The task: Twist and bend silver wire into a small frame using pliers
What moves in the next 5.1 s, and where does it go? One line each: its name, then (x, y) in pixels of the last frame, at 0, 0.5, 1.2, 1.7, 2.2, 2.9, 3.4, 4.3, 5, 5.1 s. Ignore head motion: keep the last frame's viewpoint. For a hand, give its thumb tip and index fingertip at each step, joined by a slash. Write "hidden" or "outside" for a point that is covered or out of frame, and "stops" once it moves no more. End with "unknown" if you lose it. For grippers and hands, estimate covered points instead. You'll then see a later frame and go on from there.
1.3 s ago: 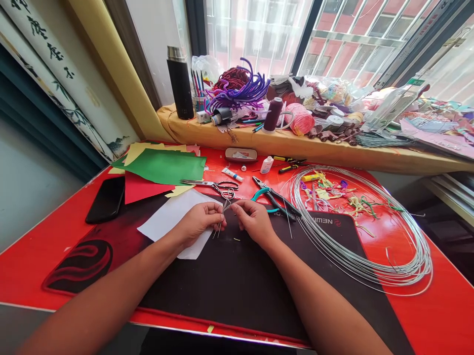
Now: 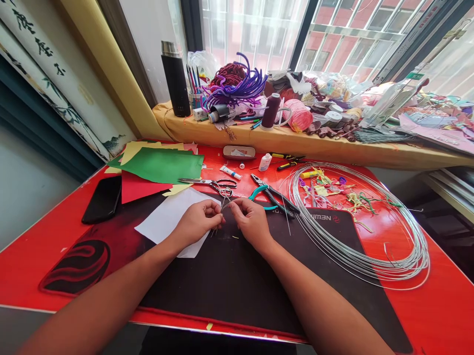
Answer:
left hand: (225, 218)/(221, 214) (228, 213)/(221, 211) (226, 213)/(223, 212) (229, 215)/(226, 213) (226, 215)/(220, 206) (222, 206)/(224, 202) (226, 211)/(227, 200) (223, 215)/(229, 203) (224, 215)/(226, 211) (224, 214)/(225, 211)

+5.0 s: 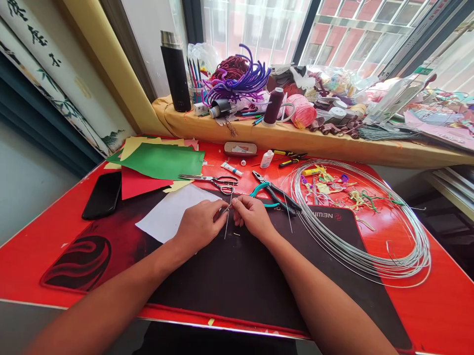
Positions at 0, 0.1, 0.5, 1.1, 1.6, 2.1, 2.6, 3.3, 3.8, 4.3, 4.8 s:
thin silver wire pieces: (230, 209) (229, 209) (226, 209) (225, 211) (222, 212) (222, 212) (225, 212) (225, 210) (218, 208) (219, 204) (221, 209)
white paper sheet: (177, 217) (177, 217) (177, 217) (177, 217) (177, 217) (177, 217) (177, 217) (176, 224) (178, 225) stops
left hand: (225, 212)/(227, 208) (226, 211)/(226, 208) (224, 209)/(226, 211) (221, 208)/(226, 210) (220, 209)/(225, 211) (219, 209)/(223, 212) (222, 211)/(221, 220) (226, 208)/(226, 216) (224, 197)/(226, 201) (226, 200)/(229, 205) (228, 201)/(230, 205)
right hand: (231, 200)/(232, 210) (230, 201)/(232, 211) (230, 201)/(230, 211) (228, 202)/(231, 214) (225, 203)/(227, 215) (222, 204)/(225, 217) (225, 205)/(229, 217) (229, 199)/(230, 214) (220, 207)/(220, 209) (220, 206)/(221, 221) (220, 206)/(221, 220)

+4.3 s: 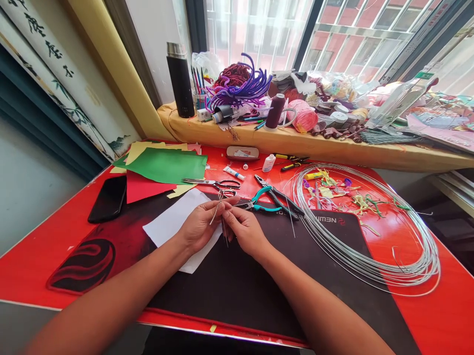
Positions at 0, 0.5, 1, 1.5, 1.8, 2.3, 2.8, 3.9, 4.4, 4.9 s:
left hand: (228, 204)/(231, 209) (230, 205)/(232, 209) (229, 204)/(232, 206) (231, 215)/(235, 218) (209, 187)/(209, 190) (224, 209)/(219, 216) (225, 209)/(220, 214) (223, 206)/(217, 218) (227, 205)/(217, 217) (229, 215)/(222, 220)
right hand: (222, 210)/(223, 225) (222, 210)/(223, 224) (223, 209)/(228, 224) (230, 203)/(230, 215) (227, 206)/(227, 217) (220, 217)/(220, 229) (222, 215)/(221, 226) (223, 218)/(221, 224) (223, 219)/(225, 226) (224, 220)/(226, 226)

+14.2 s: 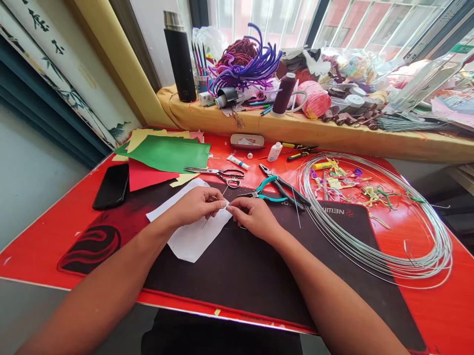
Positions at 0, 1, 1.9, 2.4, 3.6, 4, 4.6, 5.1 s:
left hand: (229, 204)/(222, 210) (229, 204)/(224, 210) (232, 206)/(225, 211) (224, 197)/(221, 204) (233, 206)/(230, 204) stops

